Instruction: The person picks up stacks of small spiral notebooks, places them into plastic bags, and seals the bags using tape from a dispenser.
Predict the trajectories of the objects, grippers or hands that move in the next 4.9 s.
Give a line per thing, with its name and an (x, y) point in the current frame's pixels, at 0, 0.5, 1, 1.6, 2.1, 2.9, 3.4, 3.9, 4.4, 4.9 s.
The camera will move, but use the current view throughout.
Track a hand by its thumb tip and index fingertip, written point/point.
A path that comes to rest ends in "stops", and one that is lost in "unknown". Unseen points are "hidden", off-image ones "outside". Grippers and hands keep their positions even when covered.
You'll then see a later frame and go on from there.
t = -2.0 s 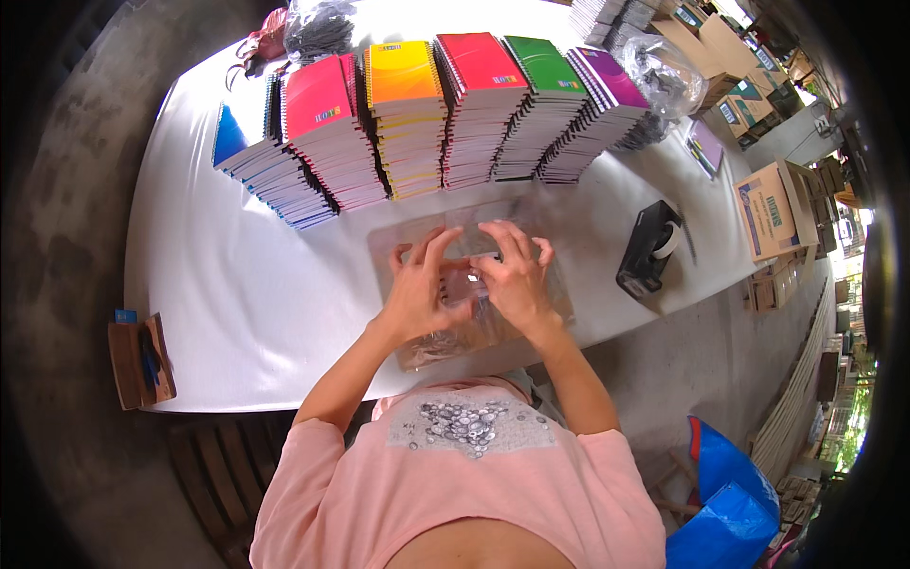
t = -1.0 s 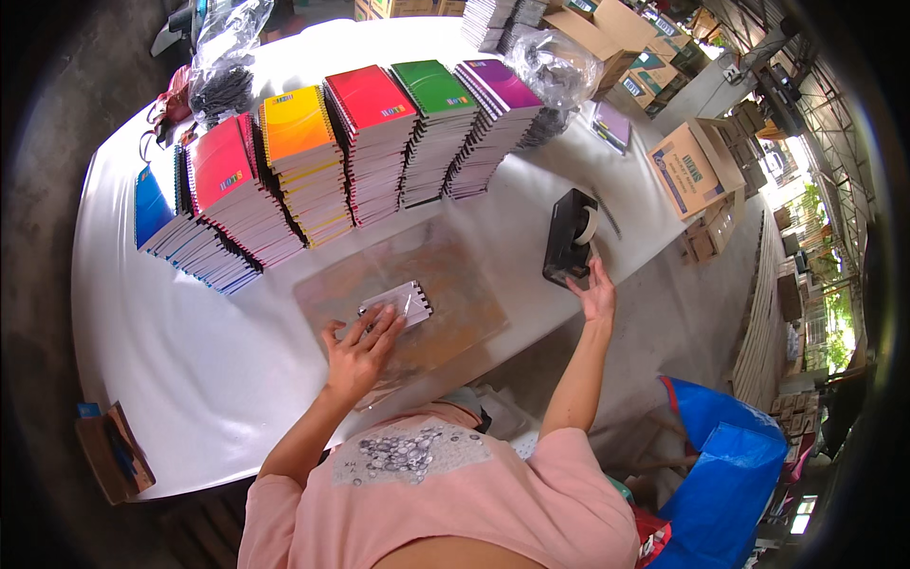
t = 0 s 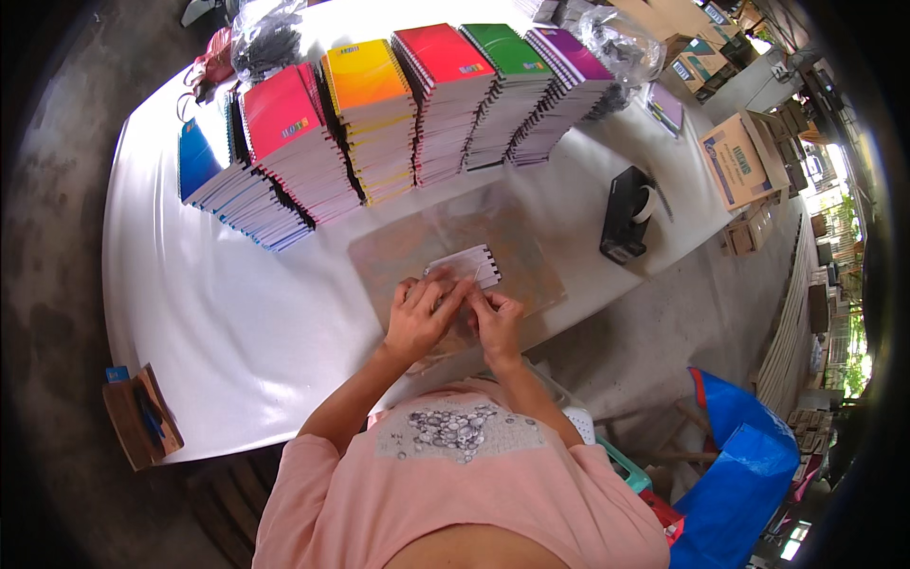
left hand: (456, 306)/(465, 275) (482, 294)/(473, 225) (458, 317)/(419, 267) (456, 353)/(435, 305) (453, 350)/(448, 293) (410, 346)/(465, 294) (407, 348)/(466, 296) (430, 353)/(465, 297) (453, 271)/(407, 228) (462, 287)/(403, 235)
right hand: (469, 283)/(465, 304) (456, 303)/(454, 297) (467, 316)/(472, 250) (498, 320)/(493, 277) (484, 318)/(460, 304) (642, 224)/(632, 229) (547, 265)/(537, 208) (505, 296)/(470, 254) (454, 299)/(463, 207) (456, 248)/(440, 244)

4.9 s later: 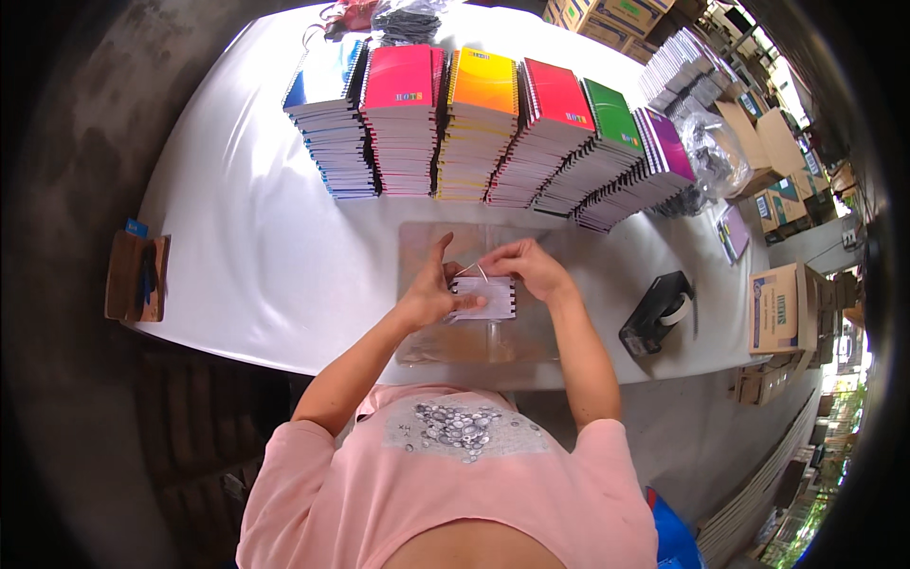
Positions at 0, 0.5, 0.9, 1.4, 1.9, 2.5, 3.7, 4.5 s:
plastic-wrapped notebook bundle with purple cover: (483, 297) (486, 302) (489, 299) (485, 304) (478, 300) (475, 299) (547, 325) (682, 300)
left hand: (483, 305)/(452, 237) (483, 287)/(473, 287) (478, 291)/(476, 283) (462, 327)/(479, 307) (462, 319)/(479, 309) (462, 322)/(476, 306) (558, 410)/(599, 417) (519, 314)/(528, 282)
right hand: (493, 270)/(480, 260) (488, 296)/(492, 282) (489, 287)/(489, 275) (511, 348)/(494, 339) (659, 320)/(650, 327) (643, 351)/(639, 350) (613, 361)/(589, 318) (694, 310)/(693, 290)

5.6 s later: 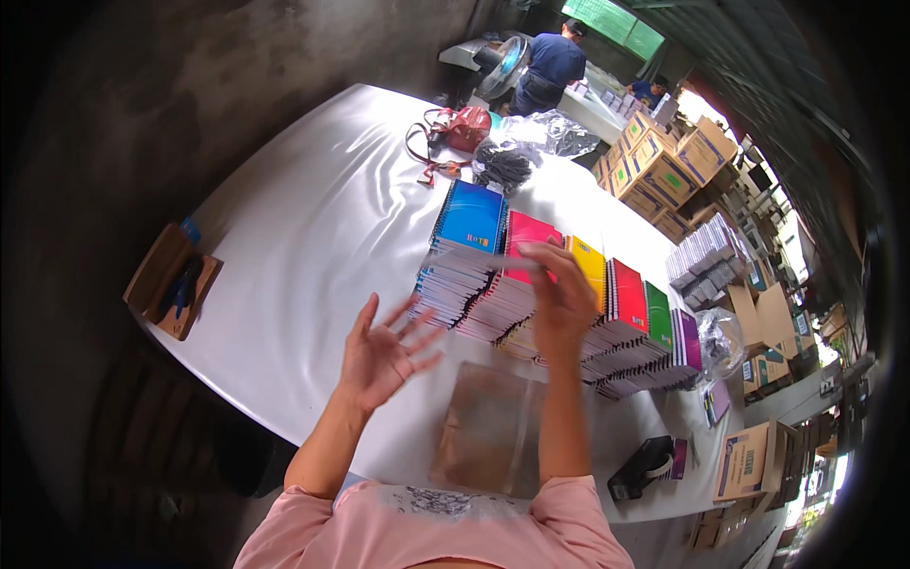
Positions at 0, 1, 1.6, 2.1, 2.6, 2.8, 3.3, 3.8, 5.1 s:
stack of assorted-color spiral notebooks: (505, 262) (479, 351) (503, 390) (514, 391) (547, 470) (530, 461) (539, 423) (548, 419) (571, 405)
left hand: (379, 299)/(420, 295) (435, 322)/(492, 322) (480, 395)/(510, 372) (502, 382)/(523, 373) (524, 460)/(549, 446) (503, 460)/(536, 441) (524, 431)/(545, 409) (525, 427)/(545, 405) (557, 413)/(566, 394)
right hand: (519, 271)/(516, 252) (559, 334)/(562, 295) (588, 302)/(592, 276) (646, 285)/(647, 271) (590, 447)/(567, 448) (610, 346)/(616, 293) (660, 318)/(667, 294) (633, 370)/(657, 322) (673, 402)/(683, 383)

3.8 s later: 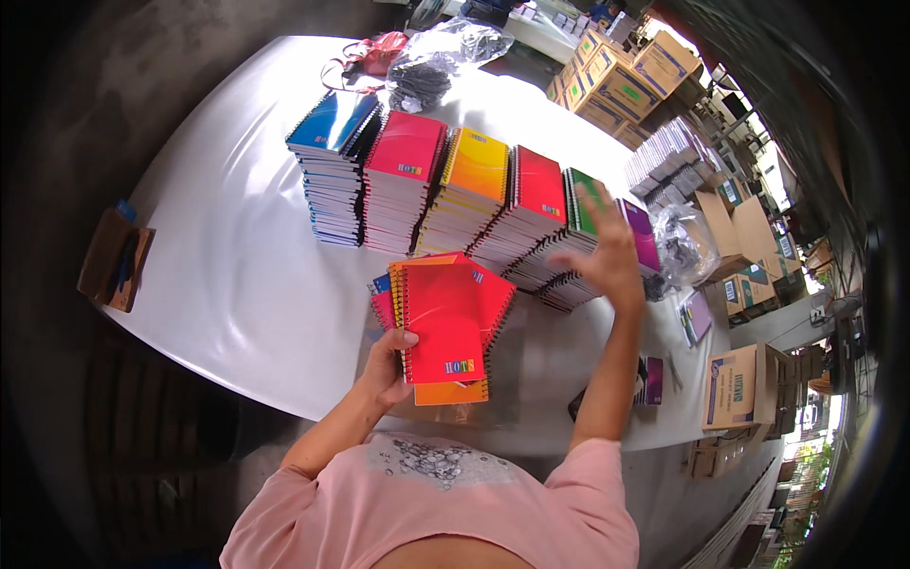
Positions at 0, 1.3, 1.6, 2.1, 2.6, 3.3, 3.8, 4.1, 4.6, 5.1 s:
stack of assorted-color spiral notebooks: (442, 326) (468, 307) (473, 324) (471, 334) (464, 362) (457, 370) (451, 363) (453, 355) (447, 353) (462, 337)
left hand: (411, 336)/(440, 311) (446, 316)/(465, 296) (438, 329)/(477, 315) (437, 331)/(473, 321) (424, 356)/(466, 347) (432, 402)/(433, 326) (449, 390)/(429, 320) (452, 391)/(435, 325) (456, 380)/(423, 327) (465, 370)/(424, 318)
right hand: (552, 262)/(573, 202) (586, 290)/(592, 260) (472, 390)/(474, 341) (641, 278)/(648, 247) (491, 415)/(467, 389) (452, 397)/(509, 338) (438, 396)/(482, 335) (437, 387)/(474, 338) (429, 379)/(459, 342) (436, 371)/(459, 332)

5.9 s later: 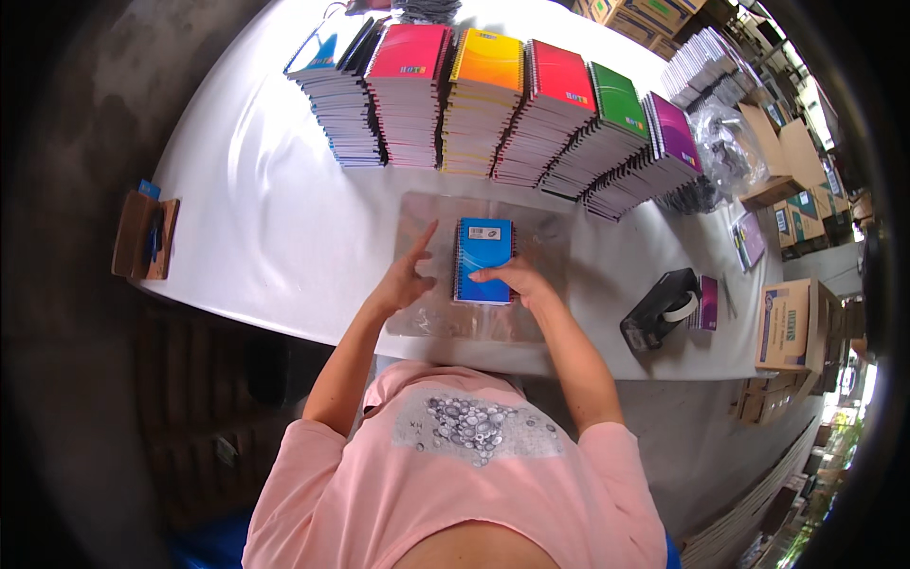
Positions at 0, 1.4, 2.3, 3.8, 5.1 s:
left hand: (431, 285)/(433, 226) (468, 287)/(480, 250) (483, 284)/(505, 262) (489, 287)/(483, 232) (470, 276)/(483, 252)
right hand: (472, 278)/(475, 261) (516, 282)/(552, 273) (482, 308)/(488, 293) (484, 275)/(468, 238) (653, 336)/(651, 334)

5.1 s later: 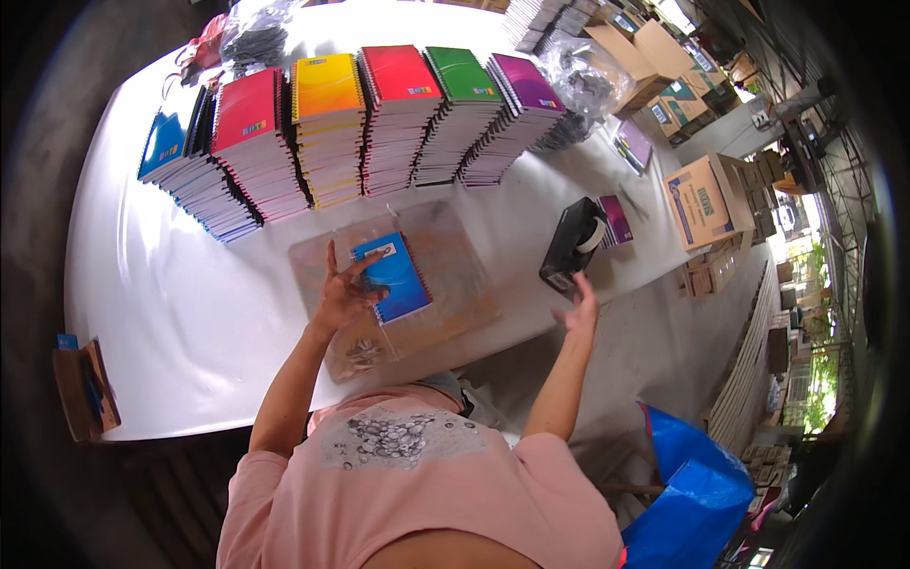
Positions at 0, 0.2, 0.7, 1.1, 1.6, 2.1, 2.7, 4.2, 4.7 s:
left hand: (384, 297)/(386, 270) (385, 299)/(385, 266) (393, 301)/(392, 263) (399, 300)/(343, 254) (378, 337)/(349, 290) (358, 339)/(395, 295) (360, 334)/(394, 297) (344, 230)/(353, 205) (355, 335)/(388, 293)
right hand: (578, 274)/(575, 273) (561, 285)/(568, 288) (372, 276)/(378, 206) (399, 280)/(414, 241) (409, 305)/(433, 254) (417, 310)/(420, 272) (430, 306)/(415, 289) (421, 302)/(398, 290) (428, 308)/(408, 284)

